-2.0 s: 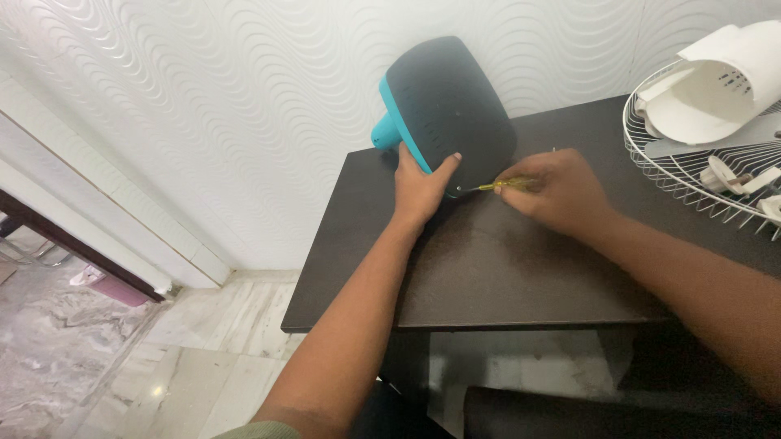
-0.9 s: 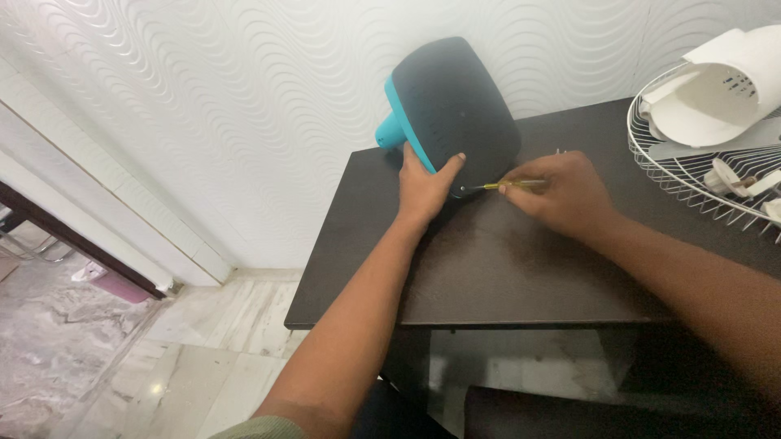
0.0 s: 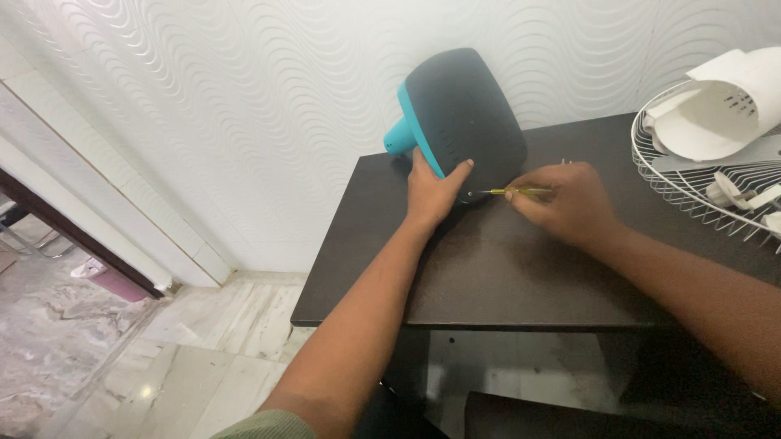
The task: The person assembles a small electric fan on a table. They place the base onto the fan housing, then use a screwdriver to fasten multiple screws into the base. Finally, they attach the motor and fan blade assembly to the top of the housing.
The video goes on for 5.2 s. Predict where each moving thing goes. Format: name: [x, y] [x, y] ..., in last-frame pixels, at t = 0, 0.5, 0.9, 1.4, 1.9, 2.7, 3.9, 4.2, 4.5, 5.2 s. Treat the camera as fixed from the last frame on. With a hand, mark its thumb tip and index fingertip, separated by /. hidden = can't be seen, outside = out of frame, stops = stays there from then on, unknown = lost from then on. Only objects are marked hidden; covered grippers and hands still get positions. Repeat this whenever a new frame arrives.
yellow screwdriver: [517, 191] [513, 192] [498, 185] [499, 190] [498, 191] hidden [545, 221] stops
small silver screw: [470, 194] [466, 195] [467, 196] [465, 195] [465, 196] [464, 198] [455, 197] [450, 199] [433, 197] [434, 176]
left hand: [469, 162]/[437, 146] [467, 162]/[434, 146] [467, 163]/[434, 146] [466, 164]/[437, 149] [465, 163]/[436, 146] [466, 164]/[434, 146] [456, 159]/[443, 148] [432, 143]/[436, 148] [422, 140]/[419, 150] [442, 167]/[418, 129]
right hand: [511, 197]/[512, 189] [499, 196]/[506, 191] [486, 199]/[492, 183] [493, 203]/[498, 185] [487, 200]/[488, 188] [480, 202]/[486, 197] [527, 228]/[535, 212] [547, 180]/[564, 176] [565, 168]/[587, 159] [540, 170]/[545, 165]

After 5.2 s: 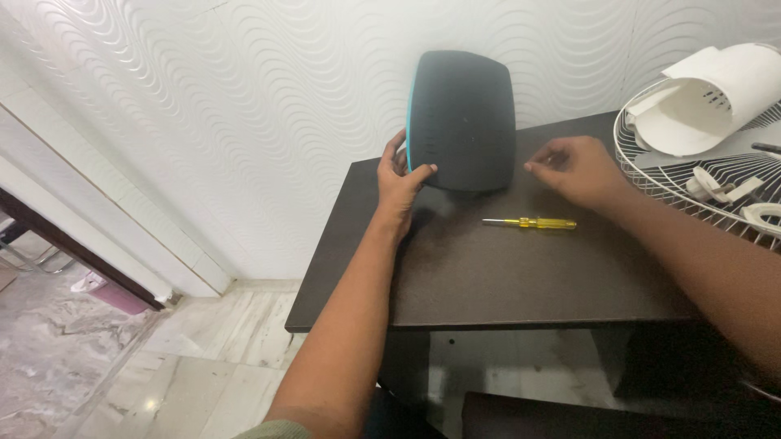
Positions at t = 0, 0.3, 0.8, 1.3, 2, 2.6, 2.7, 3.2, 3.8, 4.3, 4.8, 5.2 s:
black and teal fan base: [461, 121] [477, 123] [486, 120] [444, 111] [478, 119] [477, 121] [476, 121] [473, 122] [453, 120] stops
yellow screwdriver: [532, 223] [532, 223] [532, 223] [532, 223] [532, 223] [532, 223] [532, 223] [532, 223] [528, 176] [536, 174] [536, 177] [532, 184]
small silver screw: [426, 179] [426, 169] [425, 152] [397, 156] [431, 151] [439, 157] [438, 156] [439, 159] [427, 151] stops
small silver screw: hidden hidden hidden hidden [509, 195] [509, 196] [507, 196] [506, 193] [492, 184] stops
left hand: [433, 169]/[409, 132] [436, 168]/[428, 126] [476, 179]/[460, 161] [452, 163]/[425, 155] [480, 178]/[450, 152] [495, 185]/[453, 141] [495, 186]/[456, 141] [493, 186]/[447, 140] [473, 173]/[424, 137] stops
right hand: [531, 170]/[536, 165] [524, 176]/[532, 174] [525, 180]/[533, 180] [533, 166]/[536, 159] [517, 196]/[512, 188] [513, 202]/[515, 195] [513, 201]/[516, 195] [508, 201]/[520, 195] [527, 184]/[524, 178] [533, 184]/[527, 174] [529, 187]/[524, 178] [528, 193]/[530, 178]

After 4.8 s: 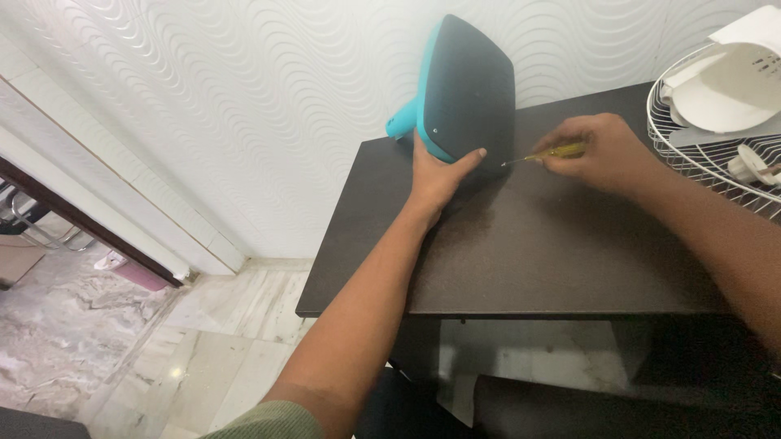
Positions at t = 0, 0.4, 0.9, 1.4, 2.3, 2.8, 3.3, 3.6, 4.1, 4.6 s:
black and teal fan base: [464, 95] [463, 95] [462, 96] [461, 96] [460, 96] [462, 97] [464, 99] [470, 106] [472, 109] [477, 112]
yellow screwdriver: [552, 152] [548, 160] [549, 156] [548, 156] [541, 161] [547, 162] [544, 165] [531, 171] [529, 174] [525, 179]
small silver screw: [434, 129] [434, 129] [432, 128] [430, 129] [430, 129] [431, 127] [430, 126] [435, 116] [439, 111] [444, 108]
small silver screw: [504, 163] [503, 164] [501, 166] [499, 167] [498, 168] [498, 169] [498, 172] [493, 180] stops
right hand: [544, 164]/[539, 154] [543, 170]/[545, 155] [544, 170]/[552, 156] [545, 166]/[551, 153] [540, 167]/[555, 159] [536, 177]/[551, 160] [535, 177]/[544, 163] [527, 178]/[539, 165] [521, 184]/[522, 171] [525, 191]/[517, 179]

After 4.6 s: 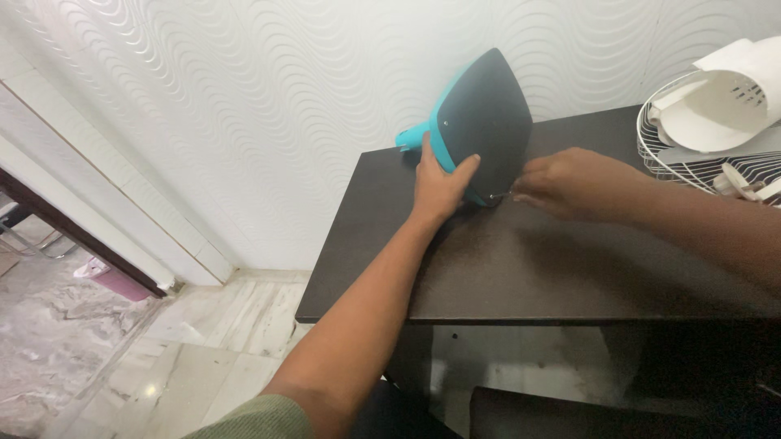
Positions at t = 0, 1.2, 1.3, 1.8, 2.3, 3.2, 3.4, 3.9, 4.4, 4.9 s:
black and teal fan base: [477, 128] [482, 130] [482, 129] [475, 136] [474, 143] [465, 138] [457, 128] [481, 113] [484, 97] [489, 83]
yellow screwdriver: [520, 193] [527, 196] [531, 197] [563, 195] [568, 196] [565, 203] stops
small silver screw: [445, 123] [444, 123] [444, 123] [429, 125] [421, 128] [405, 128] [407, 72] [513, 38] [509, 27] hidden
small silver screw: [492, 196] [486, 203] [486, 203] [465, 211] [454, 214] hidden hidden [440, 67] [430, 70] [414, 93]
small silver screw: hidden hidden [564, 155] [564, 155] [564, 155] [547, 150] hidden hidden hidden [518, 157]
left hand: [474, 159]/[445, 136] [473, 156]/[450, 134] [473, 156]/[451, 133] [456, 153]/[436, 137] [359, 134]/[346, 125] [453, 213]/[422, 192] [411, 162]/[405, 167] [479, 117]/[461, 104] [479, 133]/[461, 129] [496, 136]/[469, 139]
right hand: [519, 204]/[512, 192] [510, 201]/[516, 199] [512, 201]/[517, 201] [548, 204]/[556, 195] [546, 208]/[559, 199] [548, 154]/[557, 150] [540, 158]/[545, 155] [533, 165]/[540, 153] [523, 169]/[520, 158] [524, 162]/[520, 154]

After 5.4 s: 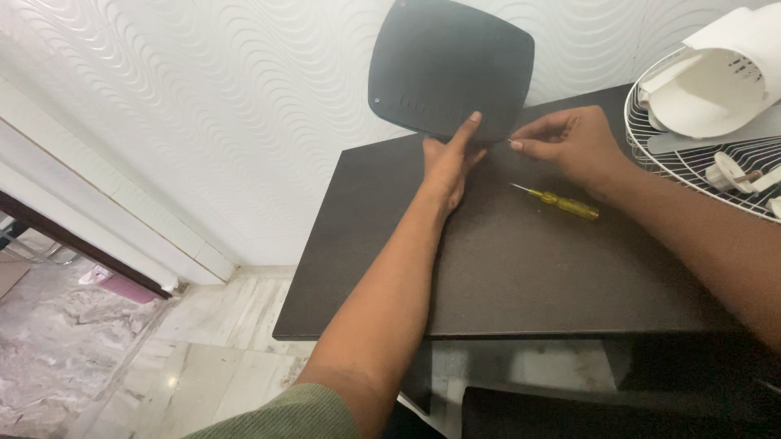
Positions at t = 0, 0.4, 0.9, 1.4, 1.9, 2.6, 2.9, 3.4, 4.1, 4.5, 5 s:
black and teal fan base: [451, 69] [467, 68] [467, 64] [476, 64] [476, 62] [475, 63] [478, 64] [511, 63] [516, 66] stops
yellow screwdriver: [558, 201] [558, 201] [558, 201] [558, 201] [558, 201] [558, 201] [562, 193] [584, 171] [578, 183] [575, 191] [575, 189]
small silver screw: [376, 100] [390, 93] [397, 90] [409, 85] [409, 83] [411, 82] [414, 78] [448, 62] [457, 60] stops
small silver screw: [510, 140] [512, 143] [511, 144] [514, 147] [509, 152] [516, 147] [514, 150] [529, 164] stops
left hand: [477, 117]/[461, 117] [495, 123]/[479, 119] [497, 121]/[484, 117] [504, 125]/[480, 117] [505, 124]/[481, 115] [505, 123]/[476, 114] [505, 126]/[476, 114] [524, 137]/[493, 116] [528, 141]/[492, 115] stops
right hand: [518, 149]/[517, 139] [517, 151]/[519, 145] [517, 148]/[518, 140] [521, 149]/[521, 139] [516, 152]/[526, 139] [523, 151]/[556, 135] [568, 195]/[596, 184] [590, 172]/[589, 152] [577, 182]/[584, 163] [568, 192]/[584, 163] [572, 191]/[593, 176]

